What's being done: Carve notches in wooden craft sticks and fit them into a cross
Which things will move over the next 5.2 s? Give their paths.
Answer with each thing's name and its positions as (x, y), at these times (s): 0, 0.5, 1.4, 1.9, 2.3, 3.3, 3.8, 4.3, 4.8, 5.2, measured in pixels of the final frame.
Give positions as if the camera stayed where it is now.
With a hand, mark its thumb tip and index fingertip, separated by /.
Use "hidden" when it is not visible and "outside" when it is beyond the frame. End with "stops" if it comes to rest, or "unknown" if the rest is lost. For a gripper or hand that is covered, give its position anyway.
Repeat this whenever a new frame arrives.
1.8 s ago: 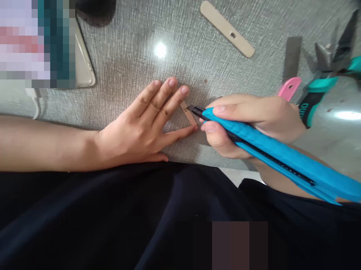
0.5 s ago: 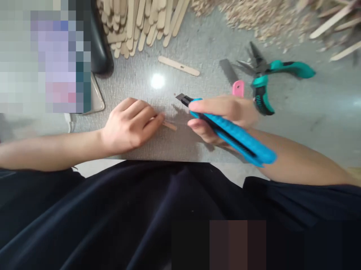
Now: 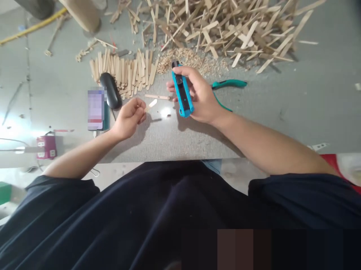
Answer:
blue utility knife: (182, 92) (186, 94) (183, 113) (186, 124) (187, 124) (187, 121) (187, 125) stops
notched wooden craft stick: (148, 106) (158, 82) (170, 94) (172, 100) (172, 100) (172, 97) (172, 100) (171, 96) (172, 96) (172, 99)
left hand: (149, 108)/(143, 113) (162, 81)/(160, 92) (168, 97)/(170, 104) (170, 102)/(169, 109) (170, 101)/(171, 109) (170, 99)/(172, 106) (170, 102)/(170, 108) (169, 97)/(169, 107) (169, 97)/(170, 106) (168, 101)/(170, 107)
right hand: (168, 100)/(172, 76) (174, 94)/(181, 75) (171, 104)/(173, 106) (170, 110)/(173, 110) (169, 110)/(171, 109) (173, 107)/(173, 106) (172, 109)/(174, 107) (171, 109)/(173, 107) (172, 108)/(174, 105) (172, 110)/(172, 107)

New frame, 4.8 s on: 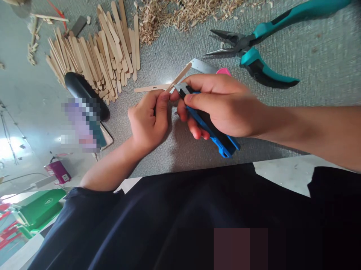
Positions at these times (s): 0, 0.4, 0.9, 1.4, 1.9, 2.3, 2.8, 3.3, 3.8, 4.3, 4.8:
blue utility knife: (208, 124) (208, 127) (211, 131) (209, 128) (205, 126) (205, 125) (205, 124) (202, 121) stops
left hand: (169, 91)/(173, 98) (169, 97)/(173, 100) (170, 98)/(175, 103) (170, 99)/(173, 104) (163, 97)/(166, 108) (168, 100)/(169, 104) (172, 101)/(173, 106) (164, 97)/(171, 105) (167, 97)/(168, 104) (167, 97)/(171, 104) (162, 93)/(169, 103)
right hand: (177, 105)/(180, 101) (177, 108)/(176, 105) (178, 109)/(180, 109) (173, 108)/(175, 105) (176, 111)/(174, 113) (173, 108)/(177, 109) (170, 109)/(179, 111) (176, 105)/(179, 113) (171, 108)/(178, 111) (178, 106)/(182, 110) (177, 104)/(175, 110)

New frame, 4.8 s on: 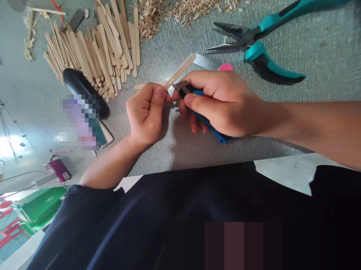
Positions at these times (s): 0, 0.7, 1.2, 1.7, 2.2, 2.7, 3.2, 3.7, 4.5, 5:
blue utility knife: (203, 117) (205, 114) (202, 100) (216, 121) (217, 121) (212, 116) (210, 118) (216, 120) (212, 124) (202, 116)
notched wooden craft stick: (171, 80) (172, 81) (173, 85) (173, 87) (172, 86) (172, 80) (172, 82) stops
left hand: (163, 89)/(169, 101) (168, 88)/(170, 100) (168, 98)/(169, 98) (169, 98)/(165, 100) (172, 96)/(169, 101) (167, 86)/(168, 98) (168, 89)/(170, 95) (168, 89)/(171, 97) (169, 98)/(170, 98) (160, 91)/(169, 102)
right hand: (178, 101)/(176, 107) (181, 97)/(176, 101) (184, 97)/(178, 104) (186, 102)/(178, 105) (186, 104)/(179, 106) (180, 102)/(175, 97) (178, 101)/(174, 100) (180, 99)/(180, 103) (180, 102)/(178, 104) (180, 102)/(180, 106)

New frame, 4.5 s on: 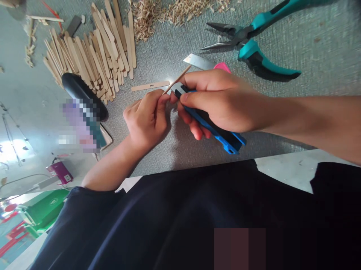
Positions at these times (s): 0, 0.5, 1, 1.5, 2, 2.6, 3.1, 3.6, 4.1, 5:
blue utility knife: (209, 123) (198, 115) (204, 118) (202, 116) (197, 96) (198, 101) (189, 104) (193, 105) (197, 104) (200, 95)
notched wooden craft stick: (170, 87) (168, 85) (170, 85) (169, 83) (169, 84) (170, 87) (171, 88) (173, 92) (176, 94) (174, 89)
left hand: (165, 99)/(167, 99) (155, 93)/(166, 102) (162, 92)/(170, 99) (162, 87)/(169, 107) (161, 85)/(167, 110) (165, 88)/(168, 112) (171, 97)/(177, 111) (175, 104)/(178, 115) (176, 103)/(181, 114) (173, 101)/(181, 105)
right hand: (177, 102)/(174, 105) (176, 103)/(176, 107) (174, 103)/(171, 102) (174, 102)/(176, 107) (177, 100)/(185, 111) (182, 102)/(191, 106) (186, 96)/(175, 92) (192, 97)/(191, 97) (189, 105)/(191, 97) (191, 96)/(196, 88)

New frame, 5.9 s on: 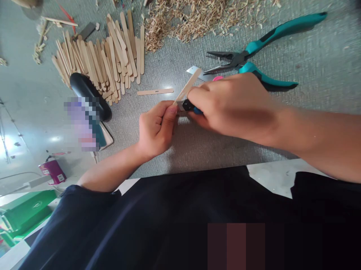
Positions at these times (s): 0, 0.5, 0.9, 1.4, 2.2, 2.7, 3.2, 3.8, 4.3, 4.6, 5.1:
blue utility knife: (197, 110) (206, 91) (203, 95) (201, 101) (205, 99) (200, 103) (199, 103) (200, 93) (189, 118) (205, 114) (205, 114)
notched wooden craft stick: (180, 97) (175, 88) (179, 90) (180, 96) (181, 96) (179, 96) (180, 97) (144, 87) (148, 84) (149, 85) (144, 95)
wooden craft stick with rectangular hole: (155, 92) (155, 92) (155, 92) (155, 92) (155, 92) (155, 92) (155, 92) (155, 92) (162, 94) (164, 94) (159, 102)
left hand: (179, 104)/(182, 116) (172, 99)/(179, 97) (174, 101)/(180, 98) (177, 104)/(182, 106) (177, 106)/(184, 108) (176, 105)/(182, 107) (178, 106)/(183, 108) (143, 94)/(150, 101) (145, 89)/(154, 97) (144, 92)/(156, 100) (133, 95)/(147, 109)
right hand: (192, 108)/(191, 101) (192, 93)/(196, 82) (190, 96)/(194, 85) (186, 105)/(189, 94) (197, 101)/(202, 89) (190, 102)/(195, 94) (190, 101)/(195, 93) (185, 99)/(192, 82) (166, 98)/(174, 93) (172, 92)/(176, 95) (174, 93)/(194, 92)

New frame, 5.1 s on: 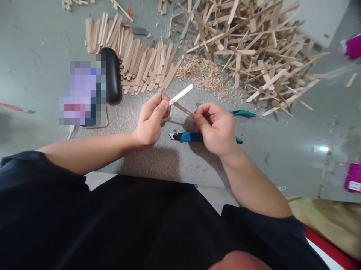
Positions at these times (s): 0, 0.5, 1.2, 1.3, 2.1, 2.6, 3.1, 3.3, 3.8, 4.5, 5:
blue utility knife: (195, 137) (195, 137) (195, 137) (195, 137) (195, 137) (195, 137) (195, 137) (195, 137) (196, 131) (201, 126) (201, 126)
notched wooden craft stick: (172, 101) (177, 105) (188, 122) (185, 115) (184, 105) (186, 108) (186, 109) (185, 106) (168, 93) (186, 113) (186, 113)
wooden craft stick with rectangular hole: (189, 113) (189, 113) (190, 124) (189, 117) (189, 110) (191, 112) (190, 112) (191, 110) (180, 107) stops
left hand: (172, 97)/(162, 112) (178, 101)/(168, 117) (188, 121)/(181, 128) (186, 115)/(177, 125) (186, 107)/(176, 116) (189, 110)/(179, 118) (190, 110)/(179, 118) (186, 108)/(178, 116) (171, 91)/(165, 105) (186, 117)/(178, 123) (185, 117)/(178, 122)
right hand: (189, 112)/(196, 119) (192, 114)/(196, 121) (191, 118)/(190, 122) (193, 115)/(191, 120) (192, 115)/(191, 119) (190, 116)/(188, 120) (191, 115)/(190, 119) (191, 113)/(192, 112) (183, 135)/(188, 128) (193, 136)/(189, 119) (193, 134)/(189, 119)

